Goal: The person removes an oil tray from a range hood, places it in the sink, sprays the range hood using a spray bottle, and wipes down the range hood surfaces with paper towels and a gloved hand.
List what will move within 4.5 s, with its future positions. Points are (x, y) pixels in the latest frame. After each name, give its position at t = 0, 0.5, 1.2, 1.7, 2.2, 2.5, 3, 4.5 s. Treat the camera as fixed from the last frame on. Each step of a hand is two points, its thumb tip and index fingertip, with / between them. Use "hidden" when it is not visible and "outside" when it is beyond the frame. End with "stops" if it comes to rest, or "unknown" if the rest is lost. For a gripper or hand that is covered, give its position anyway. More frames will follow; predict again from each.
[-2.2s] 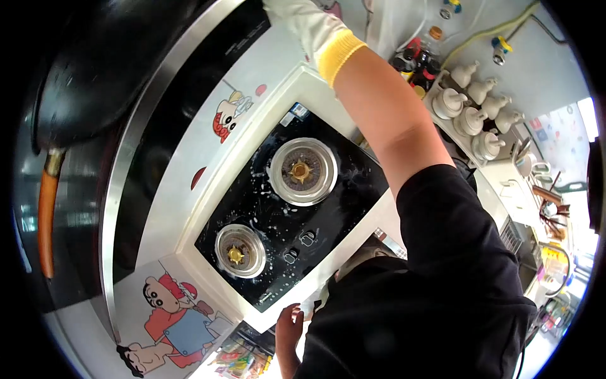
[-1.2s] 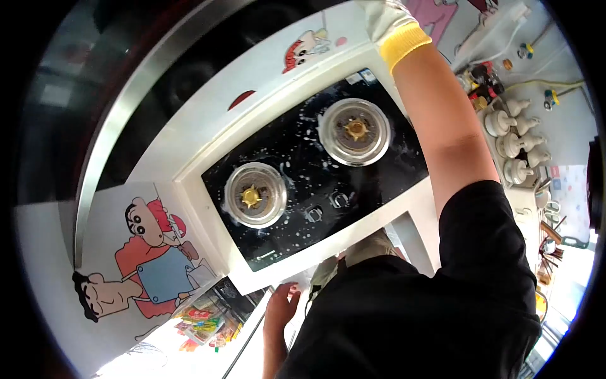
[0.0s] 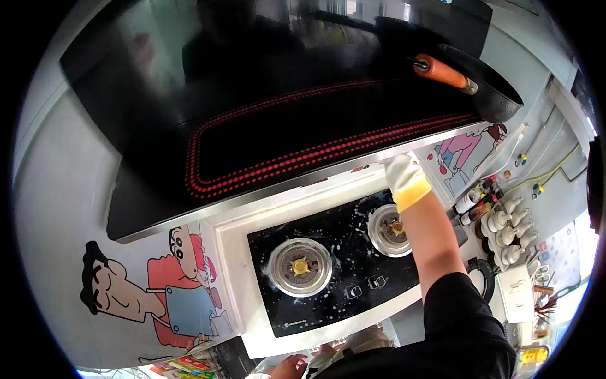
left hand: (304, 363)/(303, 358) (291, 368)/(290, 361) (294, 369)/(293, 363) (289, 367)/(289, 362) (285, 368)/(286, 362) (285, 369)/(285, 363) (288, 371)/(287, 366) (344, 356)/(341, 351)
right hand: (375, 109)/(373, 112) (346, 107)/(344, 111) (297, 108)/(301, 99) (252, 115)/(252, 105) (206, 145)/(212, 141) (174, 157)/(179, 153) (167, 162)/(171, 152) (422, 83)/(422, 77)

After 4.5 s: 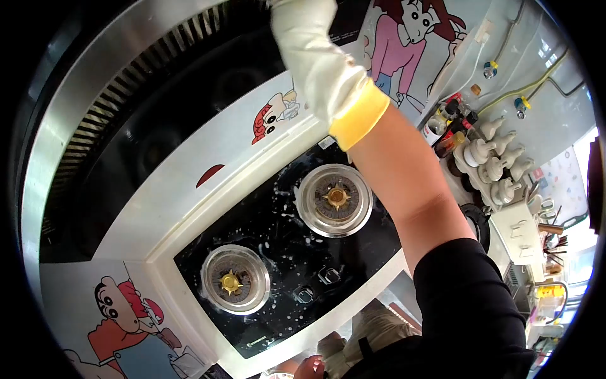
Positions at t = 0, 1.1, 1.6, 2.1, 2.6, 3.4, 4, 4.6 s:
crumpled greasy paper towel: hidden hidden (182, 103) (110, 171) (64, 273) (67, 249) (186, 92) (337, 17)
left hand: (324, 364)/(320, 357) (314, 365)/(314, 360) (300, 375)/(297, 368) outside outside outside outside outside/(304, 378)
right hand: outside outside (153, 47)/(167, 25) (57, 140)/(64, 109) unknown

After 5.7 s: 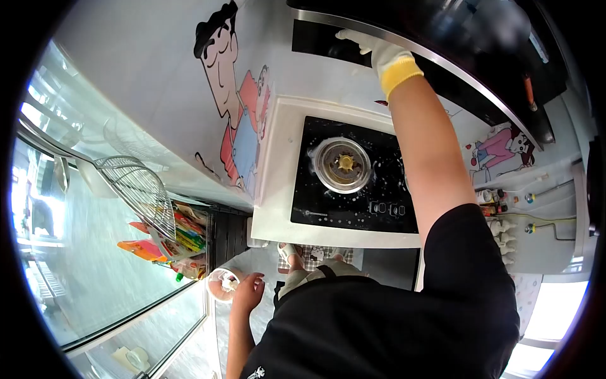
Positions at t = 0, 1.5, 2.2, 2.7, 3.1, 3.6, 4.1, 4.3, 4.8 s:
crumpled greasy paper towel: (351, 37) (373, 37) (361, 38) (457, 84) (496, 114) (499, 124) (493, 137) (506, 123) (455, 109)
left hand: (262, 281)/(262, 274) (298, 276)/(296, 269) (304, 270)/(303, 263) (328, 265)/(326, 259) (352, 259)/(350, 252) (359, 254)/(357, 247) (366, 252)/(364, 246) (359, 260)/(356, 255) (358, 260)/(357, 254)
right hand: (337, 3)/outside (358, 10)/(355, 7) (359, 21)/(353, 18) (457, 58)/(451, 53) (502, 89)/(497, 85) (512, 120)/(504, 114) (496, 133)/(495, 130) (511, 118)/(509, 118) (452, 104)/(452, 105)

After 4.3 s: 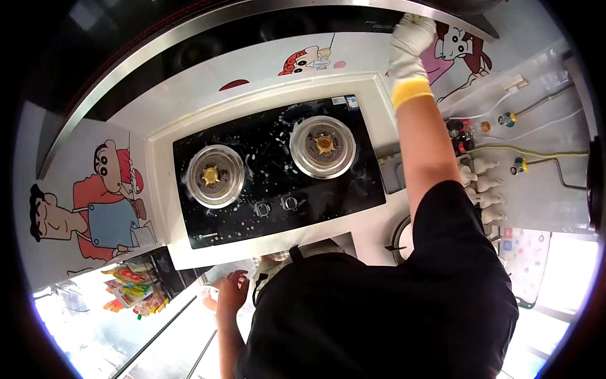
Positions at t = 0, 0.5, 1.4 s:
crumpled greasy paper towel: (410, 19) (318, 40) (416, 369)
left hand: (246, 278)/(245, 271) (242, 280)/(243, 272) (275, 313)/(278, 307)
right hand: (416, 7)/(412, 8) (310, 36)/(310, 37) (423, 372)/(428, 364)

